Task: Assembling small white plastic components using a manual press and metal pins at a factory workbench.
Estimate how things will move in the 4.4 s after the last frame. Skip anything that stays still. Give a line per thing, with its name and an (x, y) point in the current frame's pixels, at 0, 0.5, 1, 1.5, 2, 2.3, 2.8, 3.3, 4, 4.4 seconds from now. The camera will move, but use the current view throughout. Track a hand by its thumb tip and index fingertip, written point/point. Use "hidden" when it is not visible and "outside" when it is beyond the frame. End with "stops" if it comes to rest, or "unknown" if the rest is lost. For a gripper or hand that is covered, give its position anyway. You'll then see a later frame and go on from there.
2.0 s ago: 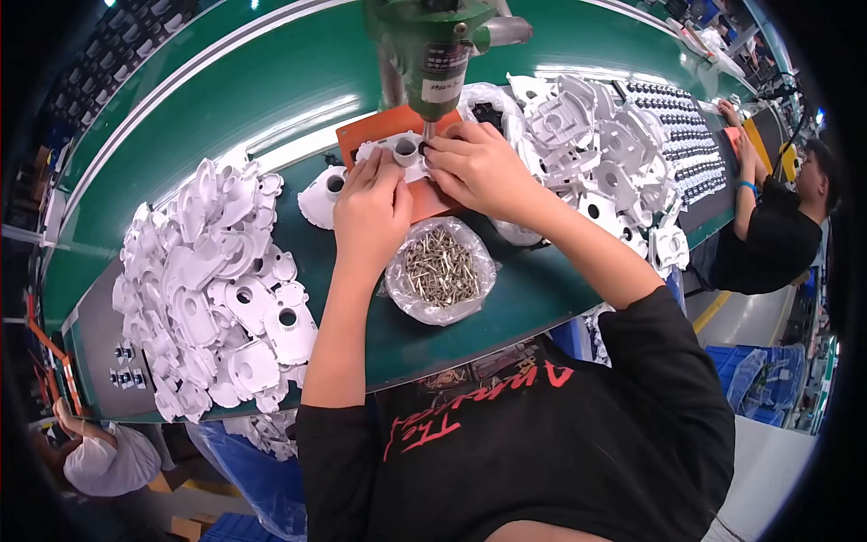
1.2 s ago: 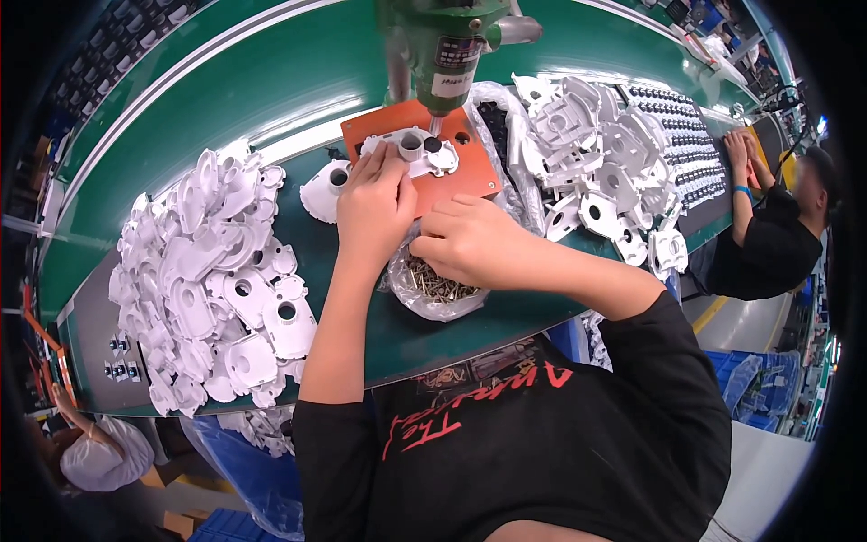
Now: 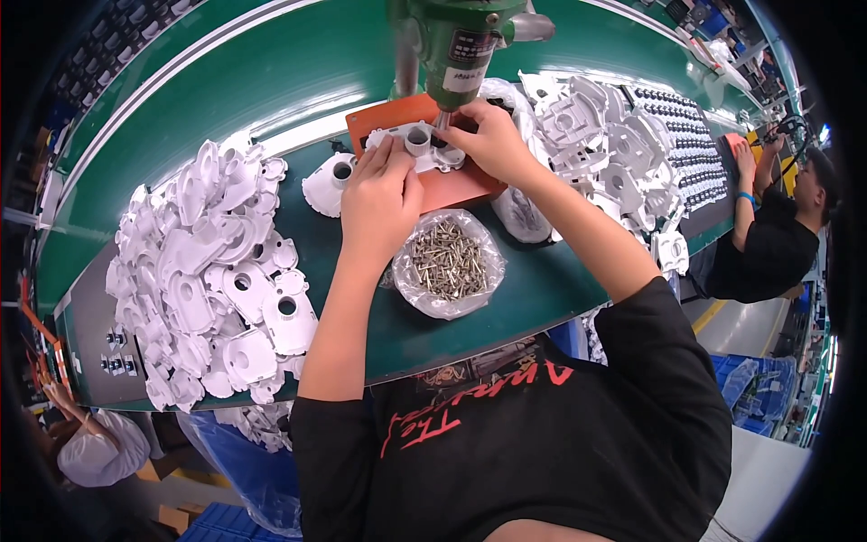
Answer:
right hand: (438, 129)/(443, 118) (440, 128)/(442, 116) (438, 129)/(440, 118) (438, 130)/(442, 118) (441, 131)/(442, 125) (438, 136)/(441, 125) (437, 137)/(441, 123) (437, 137)/(442, 126) (495, 136)/(481, 126) outside

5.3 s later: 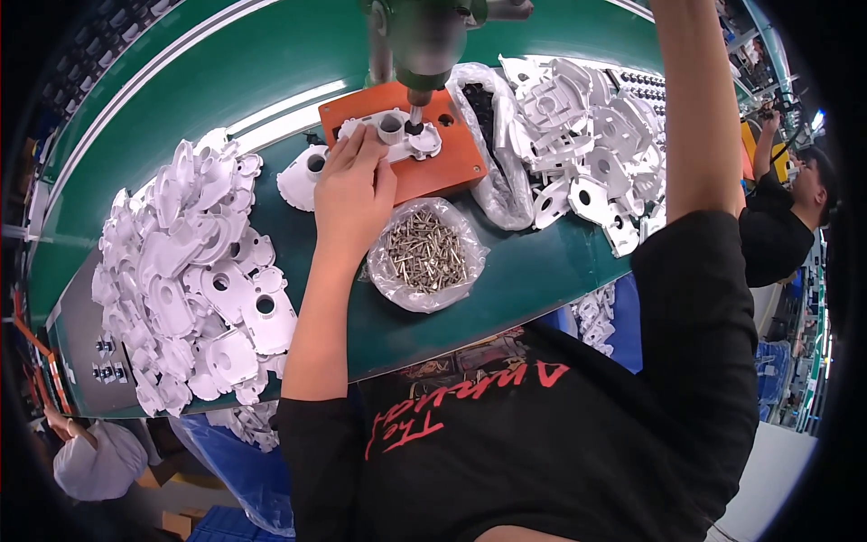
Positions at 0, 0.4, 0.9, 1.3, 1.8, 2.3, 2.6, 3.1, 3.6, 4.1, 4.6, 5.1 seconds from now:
white plastic housing assembly: (389, 137) (406, 126) (419, 134) (432, 141) (444, 141) (439, 194) (795, 426) (567, 335) (517, 294) (492, 299) (542, 389) (510, 332)
press lever with red knob: (508, 7) (576, 77) (689, 114) (569, 124) (661, 14) outside stops

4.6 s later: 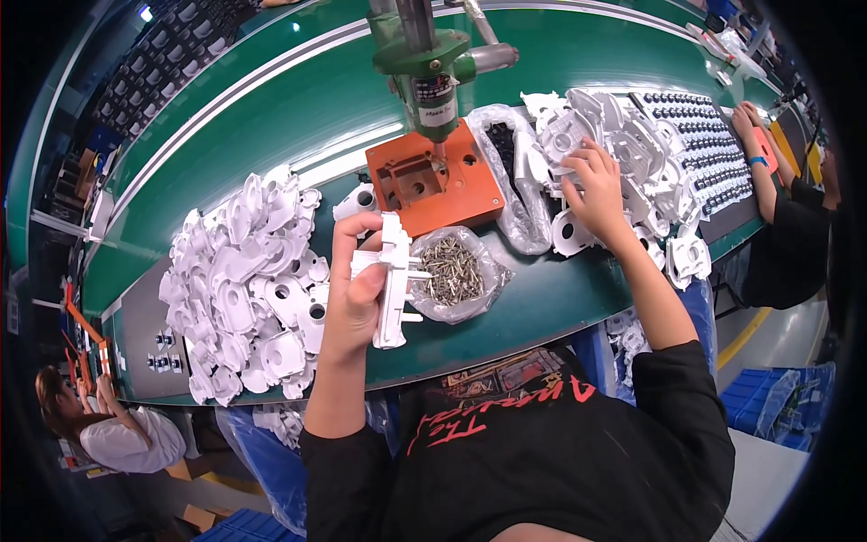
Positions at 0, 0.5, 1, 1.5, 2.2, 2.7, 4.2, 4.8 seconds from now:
white plastic housing assembly: (390, 278) (424, 281) (310, 125) (352, 63) stops
white plastic housing with tube: (355, 205) (355, 205) (355, 205) (371, 205) (441, 206) (433, 226) (432, 171) (425, 171)
white plastic cover plate with pegs: hidden hidden (575, 187) (586, 173) (468, 235) (468, 249) hidden hidden
left hand: (371, 256)/(365, 206) (423, 284)/(400, 227) (326, 181)/(300, 159) (364, 221)/(356, 182) (418, 256)/(415, 206) (427, 273)/(418, 227) (429, 200)/(426, 181) (431, 197)/(425, 190)
right hand: (567, 178)/(567, 165) (567, 182)/(567, 164) (572, 208)/(576, 186) (595, 164)/(589, 164) (498, 179)/(468, 185) (489, 192)/(457, 209) (439, 269)/(444, 259) (435, 281)/(430, 264)

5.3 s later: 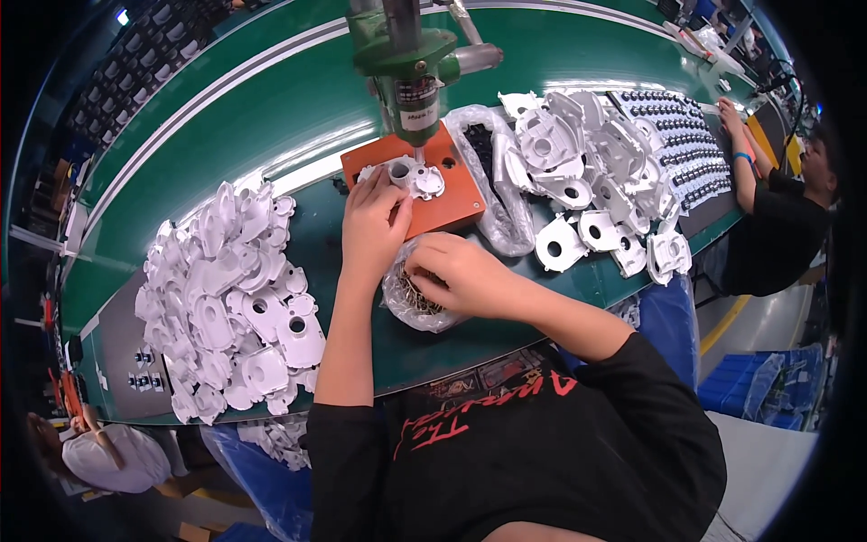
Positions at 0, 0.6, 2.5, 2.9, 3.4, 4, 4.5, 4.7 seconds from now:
small metal pin: hidden hidden (410, 272) (444, 166) (425, 176) (434, 217) (443, 200) (423, 198)
right hand: (417, 281)/(414, 269) (420, 273)/(413, 262) (424, 273)/(418, 263) (451, 170)/(451, 166) (429, 178)/(430, 172) (443, 215)/(444, 210) (450, 202)/(450, 197) (429, 202)/(430, 197)

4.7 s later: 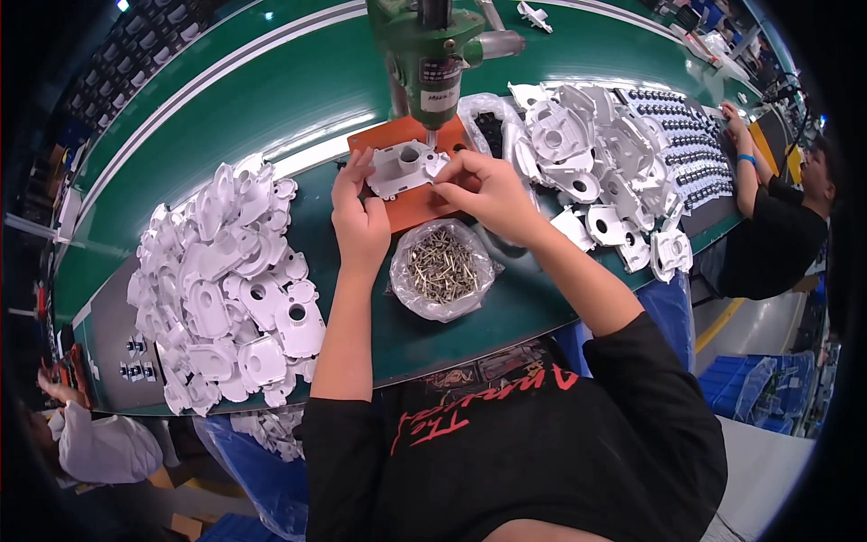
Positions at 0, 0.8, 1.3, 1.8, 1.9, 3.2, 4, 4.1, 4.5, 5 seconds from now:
small metal pin: (432, 184) (416, 197) (419, 198) (419, 199) (419, 199) (418, 201) (429, 187) (430, 185) (436, 178) (506, 133)
left hand: (366, 196)/(367, 161) (372, 192)/(370, 156) (379, 189)/(392, 173) (379, 192)/(389, 170) (379, 192)/(388, 168) (377, 192)/(385, 162) (376, 191)/(383, 159) (376, 191)/(384, 161) (381, 191)/(392, 175) (381, 192)/(388, 168)

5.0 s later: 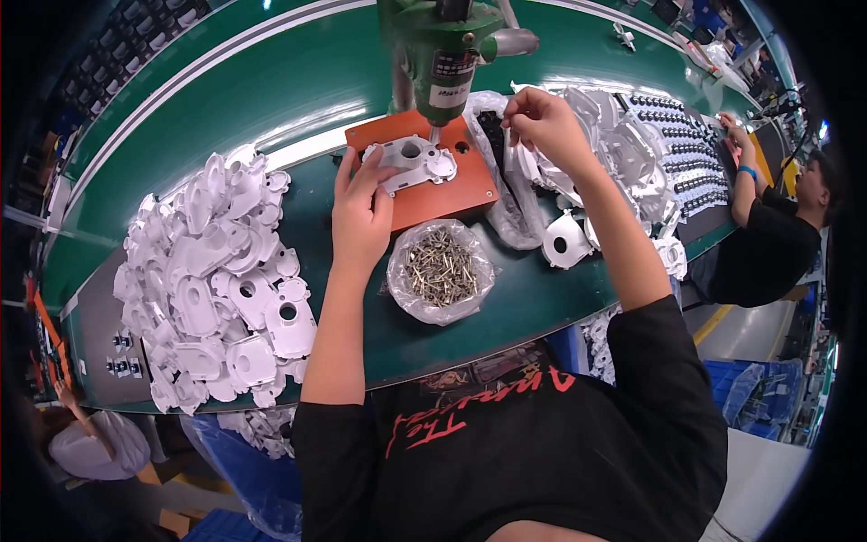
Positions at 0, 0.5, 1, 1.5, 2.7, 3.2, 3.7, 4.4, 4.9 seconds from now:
small metal pin: (508, 133) hidden hidden hidden (429, 144) (426, 143) (428, 144) (427, 149) (436, 145)
right hand: (511, 123)/(507, 117) (481, 129)/(478, 119) (448, 136)/(454, 140) (436, 146)/(444, 142) (443, 143)/(430, 129) (441, 145)/(424, 131) (440, 143)/(426, 129) (441, 153)/(440, 147) (496, 89)/(487, 84)

